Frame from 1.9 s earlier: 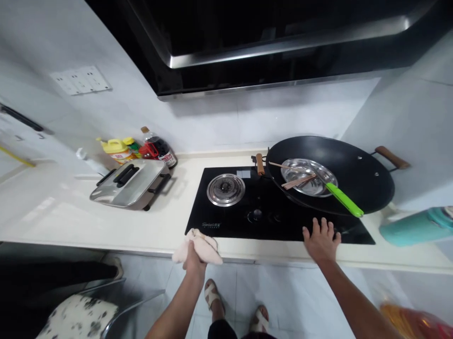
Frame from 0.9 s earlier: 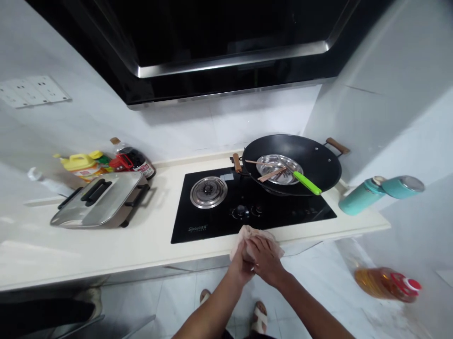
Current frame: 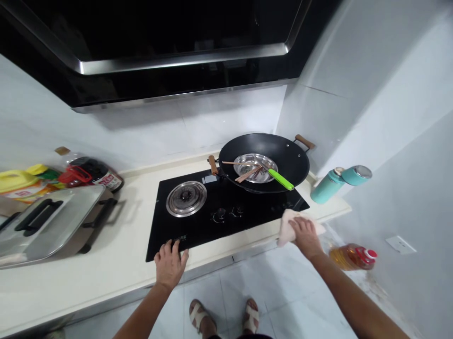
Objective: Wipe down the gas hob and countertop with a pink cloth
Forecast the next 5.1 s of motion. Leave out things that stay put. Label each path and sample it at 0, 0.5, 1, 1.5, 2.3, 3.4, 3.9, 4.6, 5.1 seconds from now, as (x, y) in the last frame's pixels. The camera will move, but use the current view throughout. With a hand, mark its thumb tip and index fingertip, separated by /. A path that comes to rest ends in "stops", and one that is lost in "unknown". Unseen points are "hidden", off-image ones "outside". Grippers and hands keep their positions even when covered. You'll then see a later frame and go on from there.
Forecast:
pink cloth: (296, 227) (252, 240) (268, 233) (289, 238) (305, 232) (259, 251) (224, 266) (279, 221) (280, 214)
right hand: (294, 237)/(287, 222) (242, 247)/(239, 239) (265, 242)/(258, 230) (296, 246)/(293, 233) (312, 224)/(307, 221) (261, 237)/(260, 237) (232, 248)/(225, 250) (280, 208)/(287, 198) (272, 201)/(273, 197)

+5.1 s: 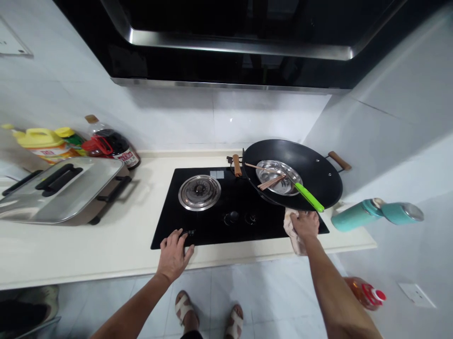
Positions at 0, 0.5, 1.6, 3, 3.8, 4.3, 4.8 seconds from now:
pink cloth: (296, 231) (228, 246) (211, 248) (215, 241) (215, 241) (201, 230) hidden
left hand: (191, 244)/(188, 235) (191, 244)/(187, 235) (187, 243)/(187, 235) (186, 244)/(187, 236) (196, 225)/(192, 219) (198, 217)/(194, 212) unknown
right hand: (289, 215)/(291, 211) (219, 254)/(223, 232) (197, 262)/(198, 240) (277, 229)/(278, 223) (280, 229)/(285, 221) stops

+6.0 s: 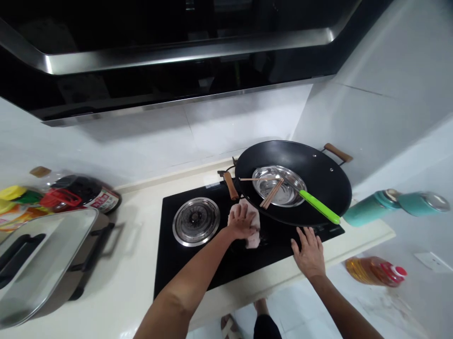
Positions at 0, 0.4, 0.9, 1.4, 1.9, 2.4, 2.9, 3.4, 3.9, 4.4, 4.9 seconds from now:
pink cloth: (246, 223) (248, 227) (242, 208) (222, 235) (273, 291) (283, 256) (203, 277) (165, 295) (234, 309) (292, 269) (256, 289)
left hand: (257, 230)/(255, 212) (259, 251)/(257, 219) (250, 209)/(248, 199) (227, 245)/(229, 231) (281, 316)/(279, 292) (294, 279)/(292, 254) (207, 290)/(205, 268) (167, 304)/(163, 289) (237, 336)/(238, 316) (311, 289)/(308, 271) (265, 316)/(266, 288)
right hand: (294, 240)/(298, 229) (294, 240)/(298, 229) (294, 239)/(298, 228) (294, 241)/(298, 229) (294, 240)/(298, 228) (301, 245)/(299, 229) (296, 244)/(301, 231) (297, 244)/(301, 231) (297, 242)/(300, 230) (303, 243)/(299, 233) (301, 245)/(300, 234)

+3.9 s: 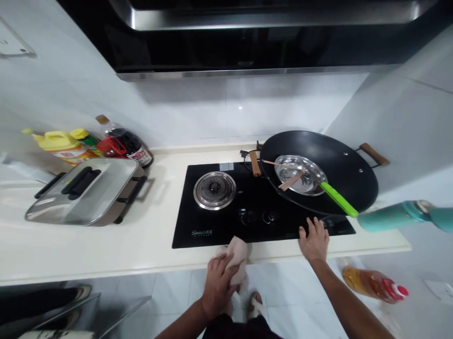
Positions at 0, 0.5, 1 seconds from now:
pink cloth: (234, 261) (291, 248) (255, 253)
left hand: (234, 279)/(237, 266) (305, 267)/(306, 252) (258, 275)/(264, 255)

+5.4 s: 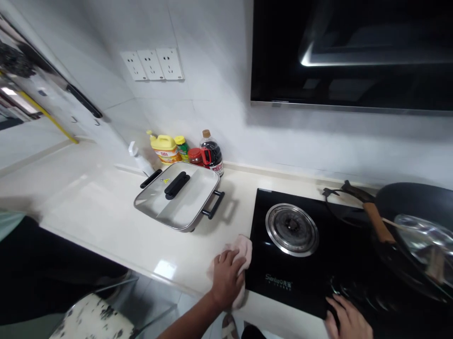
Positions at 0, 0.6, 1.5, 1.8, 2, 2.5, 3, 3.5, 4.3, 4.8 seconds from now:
pink cloth: (235, 266) (279, 261) (323, 254) (322, 238) (316, 227) (274, 195) (251, 257) (247, 225) (311, 210) (319, 257)
left hand: (240, 271)/(245, 259) (297, 273)/(288, 250) (207, 254)/(207, 243) stops

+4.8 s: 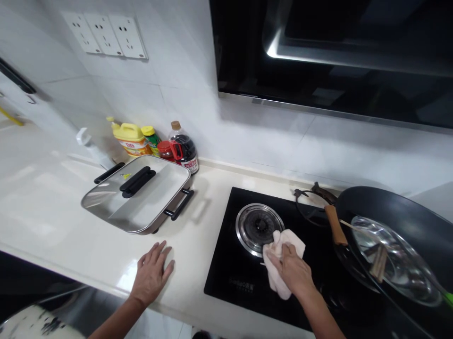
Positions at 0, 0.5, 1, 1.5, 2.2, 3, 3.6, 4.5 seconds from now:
pink cloth: (283, 259) (234, 252) (229, 211) (233, 211) (280, 205) (239, 281) (274, 233) (272, 204)
right hand: (271, 253)/(279, 245) (234, 250)/(240, 237) (230, 217)/(231, 210) (239, 219)/(228, 208) (275, 209)/(278, 203) (231, 291)/(234, 272) (276, 232)/(281, 215) (272, 201)/(273, 192)

